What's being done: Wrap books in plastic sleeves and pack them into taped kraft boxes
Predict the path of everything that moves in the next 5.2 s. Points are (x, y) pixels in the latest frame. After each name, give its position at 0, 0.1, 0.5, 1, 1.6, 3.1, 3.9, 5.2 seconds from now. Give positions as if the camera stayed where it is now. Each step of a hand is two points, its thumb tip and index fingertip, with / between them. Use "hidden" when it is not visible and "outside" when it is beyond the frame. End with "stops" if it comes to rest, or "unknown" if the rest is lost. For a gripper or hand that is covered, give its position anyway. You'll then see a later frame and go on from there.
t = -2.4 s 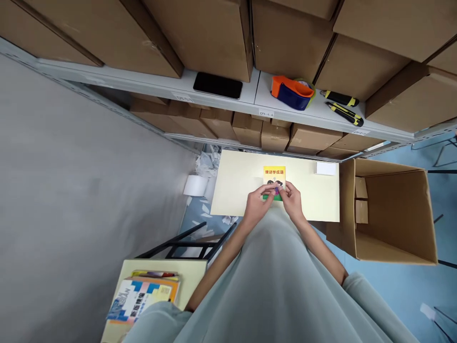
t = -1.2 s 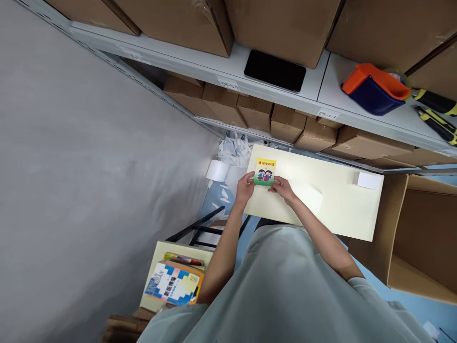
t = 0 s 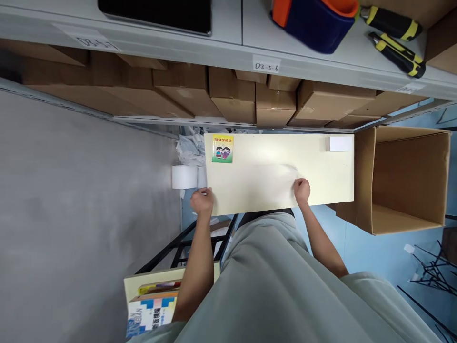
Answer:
small yellow and green children's book: (223, 149) (223, 149) (223, 149) (223, 149) (223, 149) (223, 149) (227, 150) (331, 175)
translucent plastic wrapping sheet: (253, 187) (252, 186) (260, 186) (296, 183) (292, 181) (296, 182) stops
right hand: (297, 181)/(297, 182) (296, 180)/(295, 182) (296, 181)/(295, 182) (344, 179)/(344, 180) (335, 173)/(338, 167) (319, 171)/(328, 160) (236, 175)/(236, 161) (343, 173)/(338, 175)

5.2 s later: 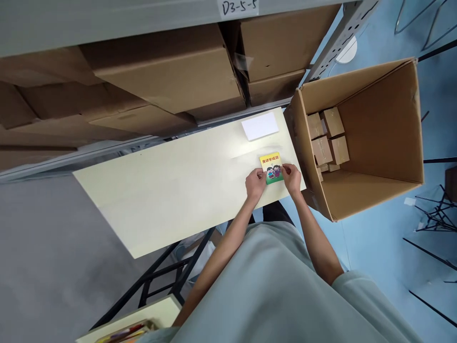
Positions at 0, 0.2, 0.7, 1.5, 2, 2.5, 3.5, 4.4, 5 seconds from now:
small yellow and green children's book: (272, 168) (272, 168) (271, 167) (251, 171) (254, 173) (253, 176) (234, 183) (230, 185) (229, 189)
translucent plastic wrapping sheet: (246, 179) (246, 179) (260, 166) (252, 168) (256, 172) (254, 176) (237, 179) (231, 182) (229, 189)
left hand: (265, 173)/(265, 174) (265, 172)/(265, 173) (265, 172)/(264, 171) (245, 175)/(245, 184) (242, 177)/(243, 179) (241, 179)/(243, 173) (224, 186)/(225, 182) (224, 190)/(228, 185) (194, 169)/(198, 157)
right hand: (281, 164)/(281, 166) (285, 163)/(284, 164) (287, 163)/(284, 164) (251, 186)/(247, 187) (261, 170)/(263, 168) (257, 175)/(262, 173) (240, 182)/(243, 177) (232, 185)/(233, 181) (205, 158)/(206, 150)

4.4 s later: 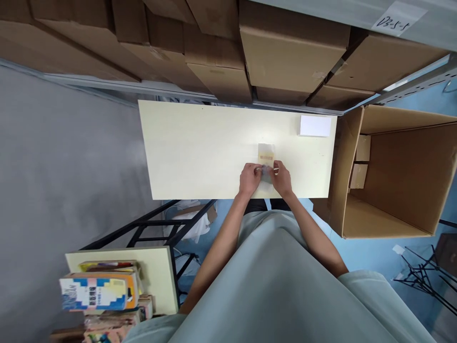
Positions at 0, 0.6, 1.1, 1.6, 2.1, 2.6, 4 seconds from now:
black and yellow utility knife: hidden outside outside outside (275, 153) (269, 164) (257, 177)
left hand: (259, 170)/(263, 167) (264, 139)/(270, 131) outside (281, 69)/(293, 60) (251, 166)/(255, 161) (256, 166)/(259, 166) (250, 149)/(248, 153)
right hand: (270, 167)/(271, 165) (281, 133)/(281, 127) outside (356, 1)/outside (278, 163)/(280, 152) (269, 171)/(273, 161) (259, 190)/(258, 177)

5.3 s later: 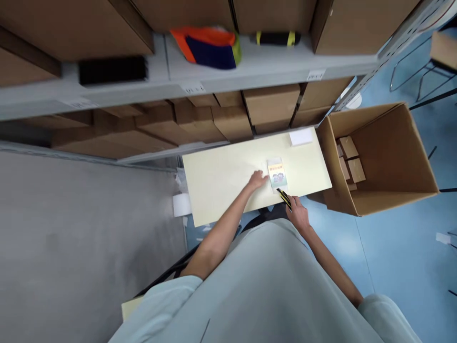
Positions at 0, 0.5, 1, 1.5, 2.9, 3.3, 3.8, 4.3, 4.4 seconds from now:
small yellow and green children's book: (277, 175) (277, 175) (277, 175) (277, 175) (288, 172) (272, 179) (228, 193) (211, 187) (218, 184)
translucent plastic wrapping sheet: (277, 175) (277, 175) (277, 175) (277, 175) (288, 172) (272, 179) (228, 193) (209, 186) (216, 183)
black and yellow utility knife: (285, 198) (291, 124) (273, 52) (284, 50) stops
right hand: (288, 205)/(287, 196) (296, 133)/(295, 124) (284, 58)/(279, 52) (287, 129)/(283, 126) (295, 171)/(294, 173) (277, 179)/(280, 178) (230, 192)/(235, 188) (214, 198)/(215, 195) (214, 202)/(213, 199)

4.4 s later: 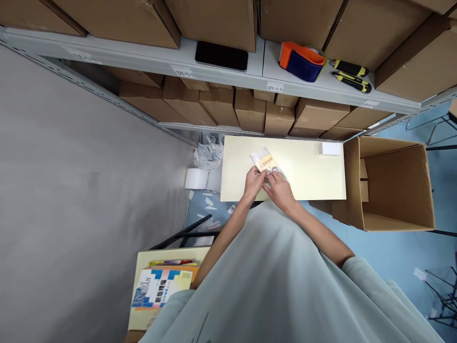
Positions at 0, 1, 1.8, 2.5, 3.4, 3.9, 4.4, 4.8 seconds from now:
small yellow and green children's book: (270, 169) (290, 170) (285, 174) (281, 171) (241, 161) (236, 153) stops
translucent plastic wrapping sheet: (268, 167) (290, 170) (285, 174) (281, 171) (241, 160) (236, 152) stops
left hand: (268, 169)/(264, 170) (293, 170)/(285, 172) (288, 174)/(285, 171) (276, 176)/(276, 172) (232, 159)/(230, 159) (229, 157)/(228, 153) (229, 168)/(228, 166) (226, 202)/(224, 200)
right hand: (264, 182)/(262, 180) (300, 170)/(298, 169) (296, 173)/(295, 172) (276, 171)/(279, 169) (246, 163)/(246, 159) (241, 160)/(239, 154) (251, 169)/(250, 166) (252, 189)/(250, 187)

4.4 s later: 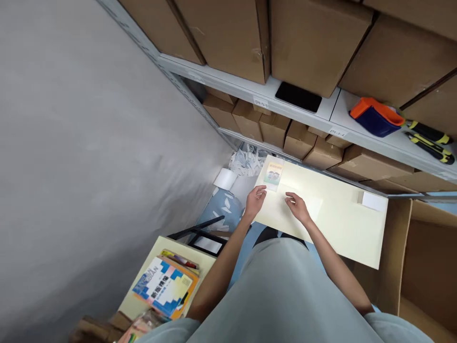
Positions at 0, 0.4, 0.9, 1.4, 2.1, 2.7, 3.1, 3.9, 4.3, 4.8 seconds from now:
kraft box with white label: hidden hidden hidden hidden hidden hidden hidden (293, 232) (320, 216) (326, 213)
left hand: (266, 191)/(266, 188) (258, 234)/(256, 228) outside unknown
right hand: (286, 199)/(284, 195) (286, 227)/(282, 221) (236, 328)/(236, 301) outside unknown

